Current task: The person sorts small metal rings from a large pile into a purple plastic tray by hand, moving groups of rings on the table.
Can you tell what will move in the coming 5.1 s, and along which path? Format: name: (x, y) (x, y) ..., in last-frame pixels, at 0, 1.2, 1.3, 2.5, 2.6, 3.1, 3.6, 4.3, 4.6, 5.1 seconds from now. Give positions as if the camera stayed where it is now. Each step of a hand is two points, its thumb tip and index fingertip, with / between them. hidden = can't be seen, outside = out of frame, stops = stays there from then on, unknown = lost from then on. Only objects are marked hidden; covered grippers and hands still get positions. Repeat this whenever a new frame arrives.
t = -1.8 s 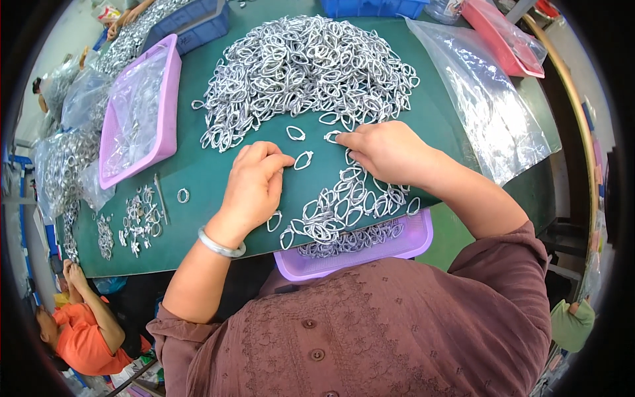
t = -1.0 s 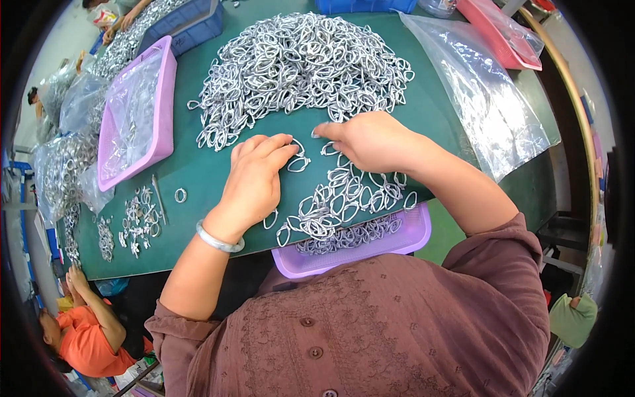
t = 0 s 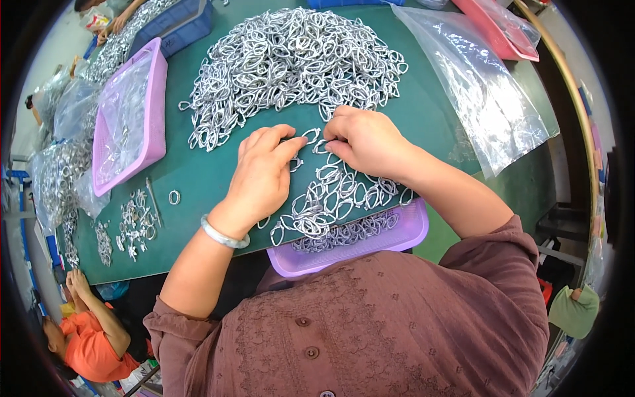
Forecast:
left hand: (283, 158)/(302, 140) (302, 158)/(302, 144) (301, 157)/(302, 142) (288, 152)/(303, 146) (286, 149)/(301, 143) (307, 143)/(303, 126) (299, 145)/(315, 126) (318, 124)/(338, 103) (315, 129)/(335, 118) (299, 133)/(326, 122)
right hand: (328, 148)/(332, 142) (357, 129)/(345, 118) (357, 130)/(345, 118) (357, 144)/(341, 139) (359, 131)/(345, 125) (350, 152)/(339, 145) (351, 141)/(336, 130) (369, 138)/(354, 119) (382, 127)/(370, 114) (376, 114)/(365, 99)

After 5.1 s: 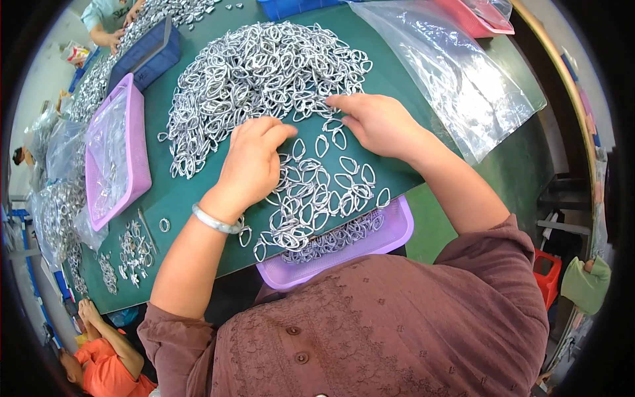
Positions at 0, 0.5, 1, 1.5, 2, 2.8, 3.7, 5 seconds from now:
left hand: (272, 148)/(296, 134) (274, 139)/(296, 124) (274, 146)/(287, 136) (283, 132)/(283, 128) (303, 163)/(306, 136) (289, 127)/(300, 109) (280, 147)/(299, 131) (290, 148)/(316, 134)
right hand: (347, 118)/(334, 104) (341, 123)/(330, 112) (331, 129)/(330, 117) (341, 154)/(338, 152) (337, 153)/(329, 139) (347, 130)/(337, 122) (317, 112)/(313, 109) (362, 131)/(342, 120)

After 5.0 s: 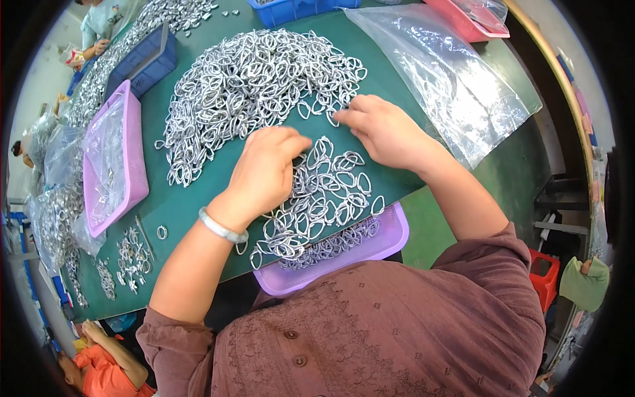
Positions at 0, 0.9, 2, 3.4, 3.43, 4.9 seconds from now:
small bunch of metal rings: (311, 201) (311, 201) (311, 201) (301, 207) (302, 210) (321, 246)
left hand: (284, 157)/(309, 142) (280, 138)/(297, 123) (299, 143)/(323, 129) (294, 234)/(276, 181) (296, 237)/(277, 184) (315, 283)/(315, 266)
right hand: (356, 138)/(336, 128) (362, 117)/(345, 111) (358, 110)/(359, 107) (317, 219)/(301, 176) (318, 221)/(301, 179) (363, 252)/(350, 248)

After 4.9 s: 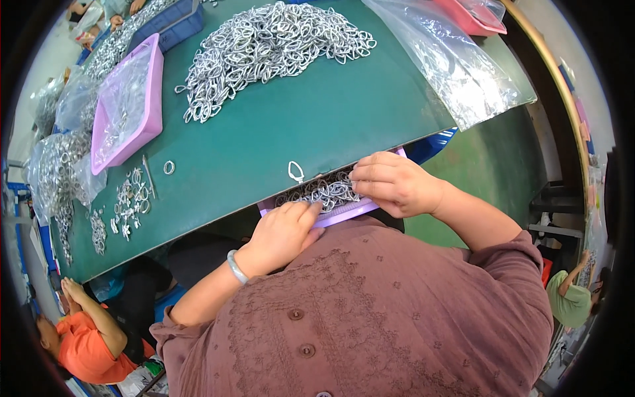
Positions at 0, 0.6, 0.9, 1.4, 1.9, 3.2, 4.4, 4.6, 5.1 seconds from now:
large pile of metal rings: (268, 46) (268, 46) (268, 46) (268, 46) (265, 44) (271, 72) (276, 69) stops
oval metal ring: hidden hidden hidden hidden hidden (288, 148) (288, 148) (293, 151) (306, 164)
left hand: (319, 232)/(321, 212) (328, 237)/(333, 226) (332, 244)/(336, 235) (323, 245)/(330, 234) (227, 88)/(203, 62) (267, 174)/(268, 145) (275, 168)/(273, 160) (291, 178)/(293, 156) (290, 156)/(290, 137)
right hand: (370, 196)/(358, 189) (379, 224)/(385, 214) (383, 231)/(389, 223) (322, 204)/(309, 186) (297, 32)/(300, 6) (320, 128)/(303, 111) (342, 148)/(339, 145) (344, 162)/(334, 152) (363, 133)/(353, 124)

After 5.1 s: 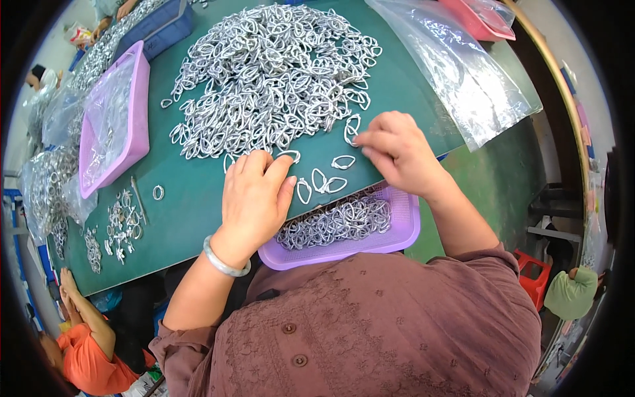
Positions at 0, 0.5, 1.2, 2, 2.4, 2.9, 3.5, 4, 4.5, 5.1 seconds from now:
left hand: (287, 180)/(287, 160) (291, 191)/(296, 175) (292, 194)/(297, 177) (281, 174)/(282, 153) (281, 169)/(282, 146) (282, 164)/(280, 152) (304, 162)/(312, 138) (305, 175)/(329, 155) (318, 163)/(341, 148) (319, 178)/(338, 169)
right hand: (367, 154)/(356, 145) (372, 138)/(364, 129) (361, 149)/(356, 133) (354, 141)/(355, 135) (380, 134)/(366, 128) (354, 153)/(348, 146) (363, 141)/(353, 131) (373, 144)/(361, 136) (380, 146)/(364, 141) (371, 129)/(352, 118)

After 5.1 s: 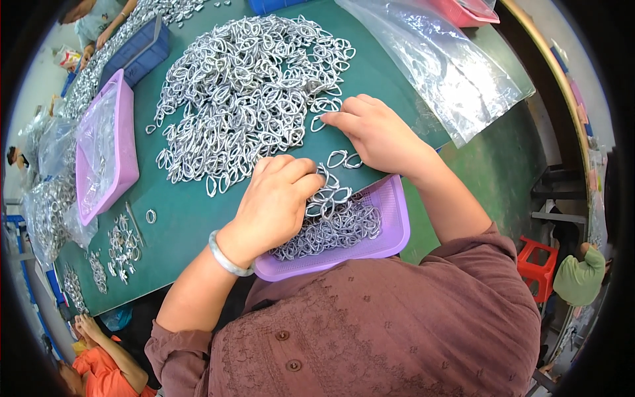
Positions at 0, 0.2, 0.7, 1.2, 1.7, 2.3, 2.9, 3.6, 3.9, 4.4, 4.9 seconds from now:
left hand: (299, 191)/(318, 181) (291, 174)/(309, 155) (287, 173)/(301, 156) (285, 185)/(303, 169) (280, 182)/(296, 166) (269, 180)/(283, 156) (267, 187)/(282, 168) (275, 182)/(288, 153) (278, 177)/(285, 149) (281, 179)/(292, 162) (266, 192)/(278, 173)
right hand: (350, 135)/(328, 126) (350, 138)/(332, 137) (357, 127)/(341, 120) (358, 132)/(343, 127) (343, 119)/(325, 111) (335, 138)/(321, 133) (337, 140)/(327, 131) (321, 151)/(306, 143) (325, 155)/(312, 148) (330, 130)/(317, 127) (303, 154)/(288, 146)

